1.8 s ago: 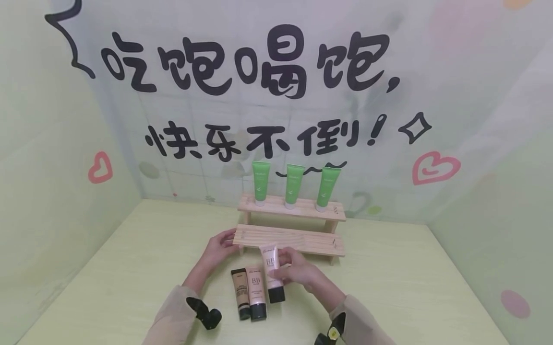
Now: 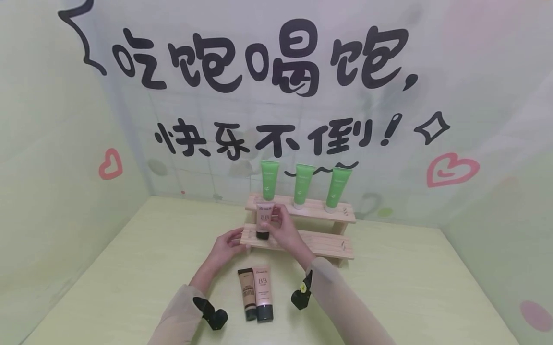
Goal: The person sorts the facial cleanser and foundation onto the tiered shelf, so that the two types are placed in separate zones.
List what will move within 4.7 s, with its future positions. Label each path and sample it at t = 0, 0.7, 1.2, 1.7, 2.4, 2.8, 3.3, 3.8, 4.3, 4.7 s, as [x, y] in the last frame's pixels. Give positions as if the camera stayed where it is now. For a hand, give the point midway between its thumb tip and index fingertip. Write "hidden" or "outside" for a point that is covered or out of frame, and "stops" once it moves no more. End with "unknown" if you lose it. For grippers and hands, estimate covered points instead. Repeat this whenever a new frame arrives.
pink BB cream tube with black cap: [264, 293] [264, 293] [264, 293] [264, 293] [264, 293] [264, 293] [262, 294] [260, 294] [267, 293] [282, 275]
right hand: [266, 216] [265, 222] [267, 225] [271, 227] [273, 268] [268, 286] [262, 295] [260, 298] [267, 295] [281, 278]

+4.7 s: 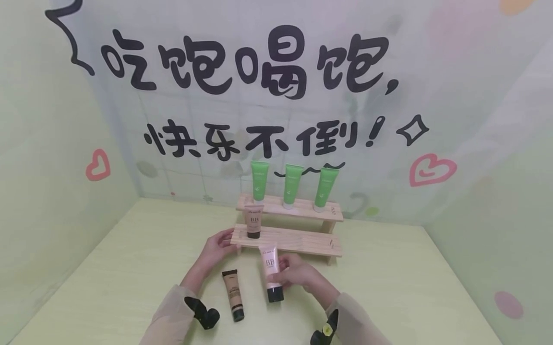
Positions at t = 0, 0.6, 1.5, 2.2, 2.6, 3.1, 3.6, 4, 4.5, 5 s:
pink BB cream tube with black cap: [272, 273] [289, 239] [292, 224] stops
right hand: [271, 276] [291, 241] [293, 222] [291, 229] [293, 230] [297, 239] [260, 273] [244, 283] [232, 303] [237, 307]

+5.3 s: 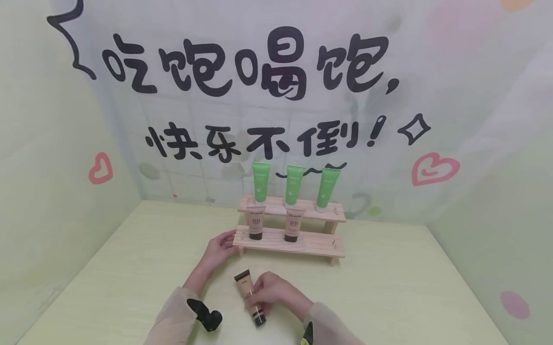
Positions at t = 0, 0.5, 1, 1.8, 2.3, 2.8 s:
tan foundation tube with black ends: [251, 298] [270, 279] [293, 257] [325, 234] [328, 227] [327, 229]
right hand: [250, 304] [269, 280] [291, 258] [325, 235] [329, 226] [327, 231]

